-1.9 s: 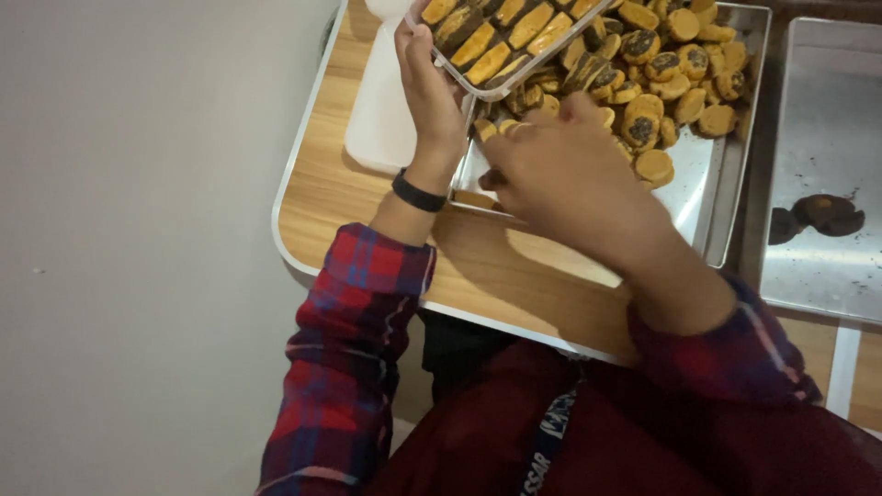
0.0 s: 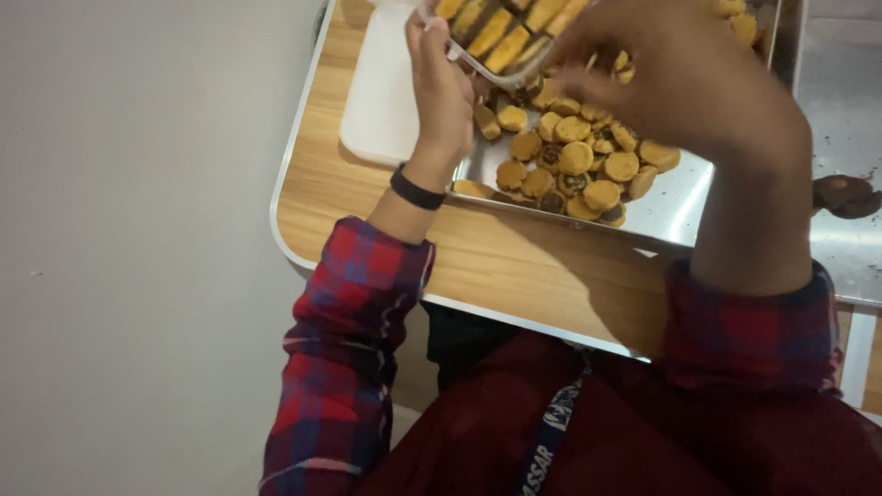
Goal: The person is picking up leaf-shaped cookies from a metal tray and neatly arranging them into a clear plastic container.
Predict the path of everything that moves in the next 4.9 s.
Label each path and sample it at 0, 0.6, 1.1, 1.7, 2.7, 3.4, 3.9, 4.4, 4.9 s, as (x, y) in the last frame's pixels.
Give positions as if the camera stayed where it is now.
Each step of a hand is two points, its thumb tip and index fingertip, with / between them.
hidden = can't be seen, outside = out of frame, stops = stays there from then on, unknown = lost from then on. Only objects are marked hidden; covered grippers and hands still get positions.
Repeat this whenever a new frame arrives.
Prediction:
clear plastic container of cookies: (504, 23) (469, 20) (474, 13) (553, 46) (578, 63) stops
leaf-shaped cookie: (485, 121) (482, 111) (509, 129) (592, 34) (583, 46) (574, 35) (573, 39) stops
left hand: (436, 30)/(447, 7) (411, 19)/(416, 0) (410, 19)/outside (467, 37)/(492, 3) (490, 45)/(519, 18) (484, 44)/(511, 14) stops
right hand: (562, 84)/(557, 68) (494, 128)/(490, 113) (501, 137)/(547, 145) (631, 13)/(617, 10) (607, 57)/(607, 23) (602, 34)/(599, 19) (604, 40)/(599, 21) (597, 44)/(590, 19) (592, 40)/(583, 16)

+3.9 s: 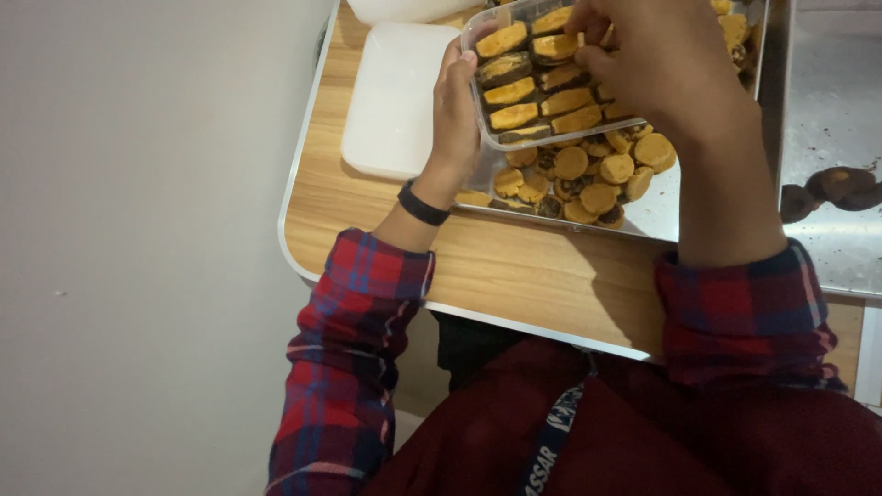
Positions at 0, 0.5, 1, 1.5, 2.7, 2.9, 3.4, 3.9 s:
clear plastic container of cookies: (560, 69) (560, 70) (559, 70) (528, 51) (482, 35) (487, 36) (540, 54) (559, 71)
leaf-shaped cookie: (555, 48) (556, 52) (552, 52) (536, 47) (483, 16) (487, 17) (531, 28) (550, 48)
leaf-shaped cookie: (510, 205) (510, 205) (510, 205) (510, 205) (496, 200) (497, 178) hidden hidden
left hand: (472, 58)/(496, 28) (472, 56)/(498, 28) (471, 57)/(496, 28) (441, 48)/(465, 22) (392, 38)/(403, 2) (396, 36)/(406, 2) (445, 49)/(463, 21) (463, 57)/(485, 27)
right hand: (587, 48)/(580, 30) (579, 52)/(572, 29) (574, 48)/(565, 26) (565, 45)/(566, 19) (502, 203)/(530, 201) (501, 183)/(521, 186) (691, 6)/outside unknown

